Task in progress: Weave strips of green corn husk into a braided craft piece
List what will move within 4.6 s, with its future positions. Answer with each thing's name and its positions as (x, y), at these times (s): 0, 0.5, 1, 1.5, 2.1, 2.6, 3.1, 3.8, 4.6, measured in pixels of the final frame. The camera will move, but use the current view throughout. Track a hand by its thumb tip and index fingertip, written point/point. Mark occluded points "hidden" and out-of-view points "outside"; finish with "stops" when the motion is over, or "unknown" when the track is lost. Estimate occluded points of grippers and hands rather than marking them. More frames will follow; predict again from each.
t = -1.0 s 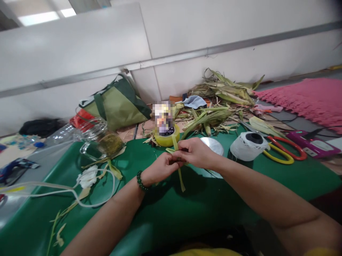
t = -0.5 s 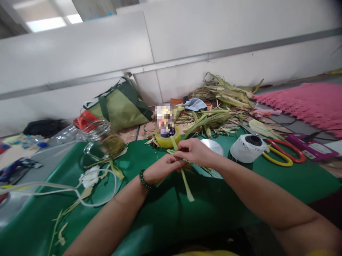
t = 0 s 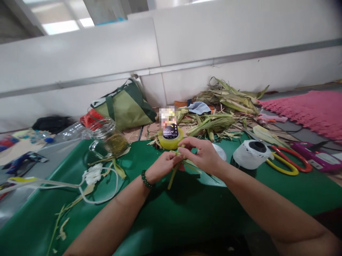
green corn husk braid: (177, 156) (171, 151) (177, 158) (170, 151) (173, 151) (171, 153) (173, 152) (169, 152) (173, 151)
left hand: (186, 153)/(184, 170) (176, 147)/(172, 160) (184, 160)/(182, 167) (176, 148)/(181, 148) (176, 149)/(180, 145) (179, 154)/(182, 149) (176, 154)/(182, 148) (171, 149)/(171, 148) (179, 153)/(180, 154)
right hand: (181, 148)/(179, 147) (180, 154)/(182, 158) (173, 158)/(176, 160) (177, 153)/(173, 154) (178, 153)/(177, 156) (170, 163)/(168, 165) (173, 154)/(176, 156) (179, 169)/(167, 162) (178, 151)/(175, 153)

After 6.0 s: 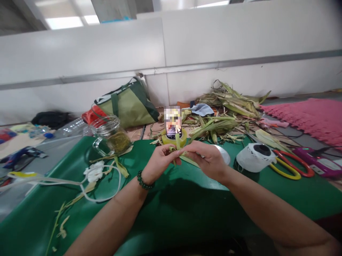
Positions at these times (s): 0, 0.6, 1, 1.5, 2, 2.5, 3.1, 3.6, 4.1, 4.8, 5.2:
green corn husk braid: (179, 151) (180, 153) (180, 156) (177, 153) (178, 155) (183, 154) (183, 154) (181, 153) (182, 155) (186, 156) (188, 157)
left hand: (186, 151)/(180, 156) (182, 157)/(180, 163) (180, 162)/(181, 162) (181, 163)/(182, 161) (194, 170)/(191, 171) (187, 150)/(189, 163) (193, 157)/(188, 163) (187, 152)/(181, 158) (185, 154)/(179, 159) (191, 161)/(188, 161) (192, 159)/(187, 167)
right hand: (185, 151)/(179, 153) (184, 156)/(185, 160) (184, 159)/(185, 162) (180, 154)/(179, 152) (181, 154)/(179, 157) (185, 146)/(190, 153) (189, 143)/(193, 149) (187, 153)/(194, 158) (191, 152)/(195, 156) (187, 149)/(191, 155) (185, 147)/(184, 143)

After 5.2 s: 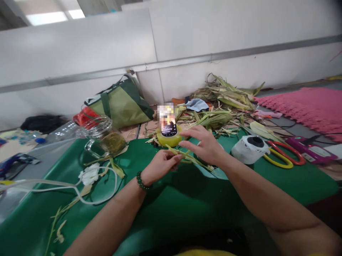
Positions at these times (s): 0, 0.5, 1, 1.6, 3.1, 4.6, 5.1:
green corn husk braid: (182, 154) (185, 157) (178, 153) (182, 154) (179, 155) (174, 151) (173, 151)
left hand: (186, 156)/(182, 164) (190, 156)/(184, 163) (181, 148)/(182, 154) (187, 159)/(177, 153) (186, 161)/(185, 159) (178, 152)/(175, 153) (177, 146)/(171, 149)
right hand: (179, 144)/(178, 140) (179, 144)/(179, 147) (182, 151)/(185, 154) (181, 167)/(186, 161) (180, 155)/(183, 159) (178, 152)/(185, 160) (178, 152)/(184, 160)

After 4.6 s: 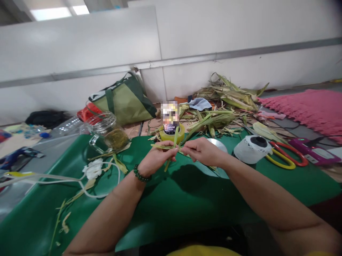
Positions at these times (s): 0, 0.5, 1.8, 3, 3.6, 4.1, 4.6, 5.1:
green corn husk braid: (177, 149) (176, 149) (176, 156) (182, 152) (180, 150) (178, 150) (172, 144) (173, 142)
left hand: (182, 149)/(179, 151) (181, 144)/(174, 146) (191, 160)/(182, 165) (186, 154)/(183, 158) (181, 144)/(181, 149) (182, 150)/(179, 152) (178, 141)/(177, 139) (177, 139)/(178, 140)
right hand: (181, 149)/(188, 158) (181, 149)/(187, 158) (177, 156)/(175, 159) (186, 150)/(195, 156) (187, 136)/(191, 147) (180, 153)/(192, 160) (168, 153)/(174, 164) (169, 155)/(175, 169)

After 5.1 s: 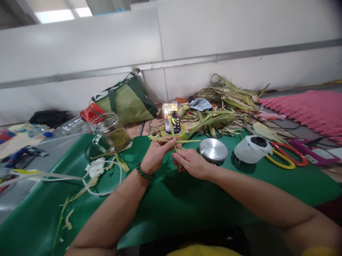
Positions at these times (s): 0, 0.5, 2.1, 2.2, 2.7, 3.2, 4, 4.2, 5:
green corn husk braid: (174, 142) (173, 143) (183, 150) (178, 143) (178, 145) (179, 143) (177, 143) (178, 146) (180, 146)
left hand: (179, 138)/(180, 139) (177, 139)/(177, 138) (187, 150)/(188, 150) (182, 142)/(183, 140) (184, 145)/(188, 142) (184, 142)/(187, 141) (182, 145)/(183, 141) (185, 150)/(186, 145) (182, 149)/(185, 146)
right hand: (171, 154)/(176, 167) (183, 138)/(182, 138) (180, 148)/(178, 151) (182, 146)/(179, 146) (181, 145)/(179, 147) (183, 146)/(183, 150) (176, 157)/(172, 159) (173, 163)/(171, 164) (178, 144)/(184, 149)

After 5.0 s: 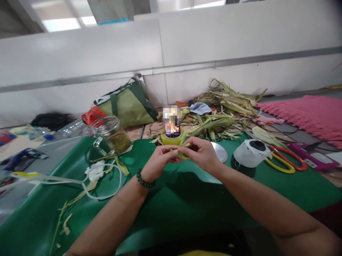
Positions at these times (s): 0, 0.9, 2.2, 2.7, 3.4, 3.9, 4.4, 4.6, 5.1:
left hand: (182, 152)/(185, 149) (181, 151)/(180, 146) (180, 151)/(179, 148) (186, 156)/(182, 155) (185, 153)/(182, 156) (184, 150)/(180, 154) (186, 157)/(182, 157) (181, 156)/(179, 161) (185, 155)/(181, 156)
right hand: (178, 148)/(185, 152) (178, 155)/(182, 162) (183, 159)/(175, 160) (179, 151)/(183, 156) (179, 148)/(186, 148) (187, 144)/(183, 146) (179, 153)/(178, 154) (181, 151)/(180, 155) (182, 151)/(183, 154)

